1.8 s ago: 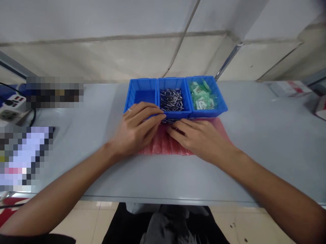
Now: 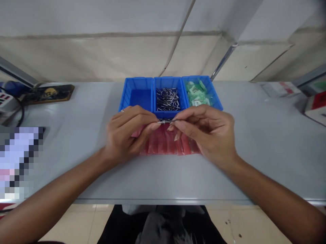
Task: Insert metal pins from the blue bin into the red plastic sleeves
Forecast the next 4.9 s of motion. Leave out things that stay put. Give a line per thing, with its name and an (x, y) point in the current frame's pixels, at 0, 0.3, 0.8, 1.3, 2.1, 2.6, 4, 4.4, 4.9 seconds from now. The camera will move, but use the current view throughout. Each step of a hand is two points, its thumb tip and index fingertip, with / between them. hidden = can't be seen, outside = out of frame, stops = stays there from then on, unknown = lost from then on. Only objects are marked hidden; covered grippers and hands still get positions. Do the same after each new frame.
left hand: (157, 126)/(160, 127) (161, 127)/(161, 124) (157, 124)/(158, 129) (136, 107)/(144, 124) (156, 118)/(162, 109) (159, 126)/(168, 120) (155, 124)/(154, 128) (146, 121)/(151, 132) (141, 118)/(148, 131)
right hand: (176, 125)/(177, 120) (176, 125)/(177, 120) (174, 129)/(175, 119) (187, 114)/(180, 98) (179, 123)/(167, 119) (176, 125)/(167, 124) (174, 127)/(172, 119) (177, 121)/(177, 115) (182, 126)/(171, 123)

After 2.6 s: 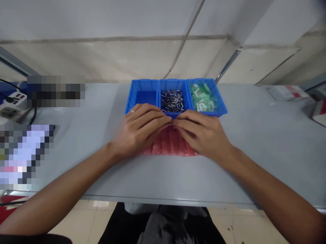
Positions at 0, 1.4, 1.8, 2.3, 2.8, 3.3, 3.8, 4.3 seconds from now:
left hand: (164, 127)/(173, 121) (161, 124)/(160, 129) (153, 122)/(157, 132) (149, 118)/(154, 131) (153, 119)/(155, 132) (166, 127)/(166, 127) (163, 125)/(163, 126) (164, 127)/(164, 123)
right hand: (181, 126)/(172, 125) (180, 128)/(178, 120) (183, 122)/(183, 117) (186, 127)/(175, 124) (182, 127)/(172, 122) (182, 125)/(183, 123) (180, 128)/(180, 121) (181, 127)/(179, 121)

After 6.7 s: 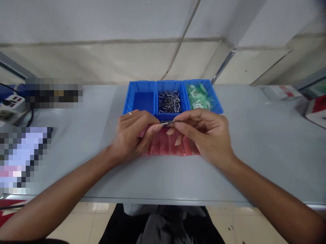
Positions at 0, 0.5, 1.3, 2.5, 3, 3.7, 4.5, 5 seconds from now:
left hand: (162, 127)/(159, 128) (160, 125)/(158, 128) (162, 127)/(160, 129) (157, 123)/(160, 126) (165, 129)/(166, 127) (161, 124)/(156, 130) (160, 127)/(158, 130) (148, 116)/(152, 127)
right hand: (176, 126)/(176, 122) (176, 127)/(176, 122) (174, 129)/(175, 122) (177, 127)/(167, 123) (171, 128)/(173, 127) (173, 130)/(172, 122) (176, 129)/(174, 122) (174, 126)/(165, 123)

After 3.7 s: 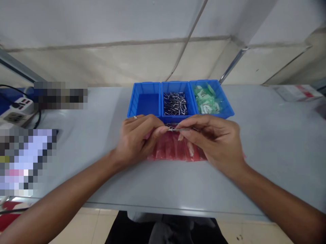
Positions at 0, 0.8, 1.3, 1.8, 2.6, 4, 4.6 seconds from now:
left hand: (168, 128)/(162, 134) (167, 131)/(165, 134) (154, 120)/(158, 130) (158, 121)/(159, 133) (169, 131)/(169, 129) (166, 130)/(165, 132) (154, 124)/(159, 135)
right hand: (180, 134)/(180, 126) (184, 133)/(183, 126) (181, 129)/(172, 126) (175, 131)/(168, 130) (182, 130)/(182, 125) (180, 133)/(181, 127) (188, 124)/(181, 109)

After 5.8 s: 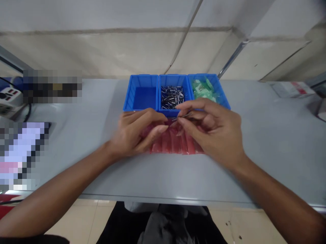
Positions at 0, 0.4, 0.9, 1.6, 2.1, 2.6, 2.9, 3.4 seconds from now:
thin metal pin: (176, 119) (177, 121) (171, 119) (169, 120) (169, 118) (167, 123) stops
left hand: (166, 128)/(165, 125) (168, 125)/(167, 124) (163, 121)/(166, 121) (164, 123)/(164, 121) (159, 120)/(160, 123) (159, 120)/(156, 127) (169, 132)/(163, 123) (160, 123)/(157, 127)
right hand: (182, 120)/(178, 109) (175, 125)/(181, 117) (175, 127)/(175, 117) (174, 125)/(175, 120) (175, 125)/(175, 114) (174, 128)/(174, 122) (175, 125)/(177, 121) (175, 126)/(177, 120)

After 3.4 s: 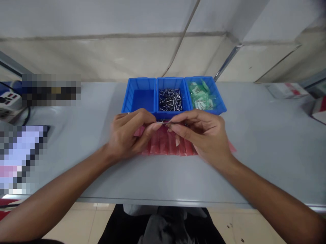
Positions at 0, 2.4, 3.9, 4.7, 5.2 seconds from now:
empty blue plastic bin: (140, 96) (140, 96) (139, 94) (134, 92) (132, 91)
left hand: (157, 123)/(154, 127) (145, 111)/(159, 108) (144, 104)/(158, 93) (136, 112)/(143, 105) (135, 107)/(139, 105)
right hand: (172, 126)/(173, 120) (152, 123)/(150, 126) (145, 126)/(144, 130) (140, 126)/(140, 127) (142, 115)/(140, 118)

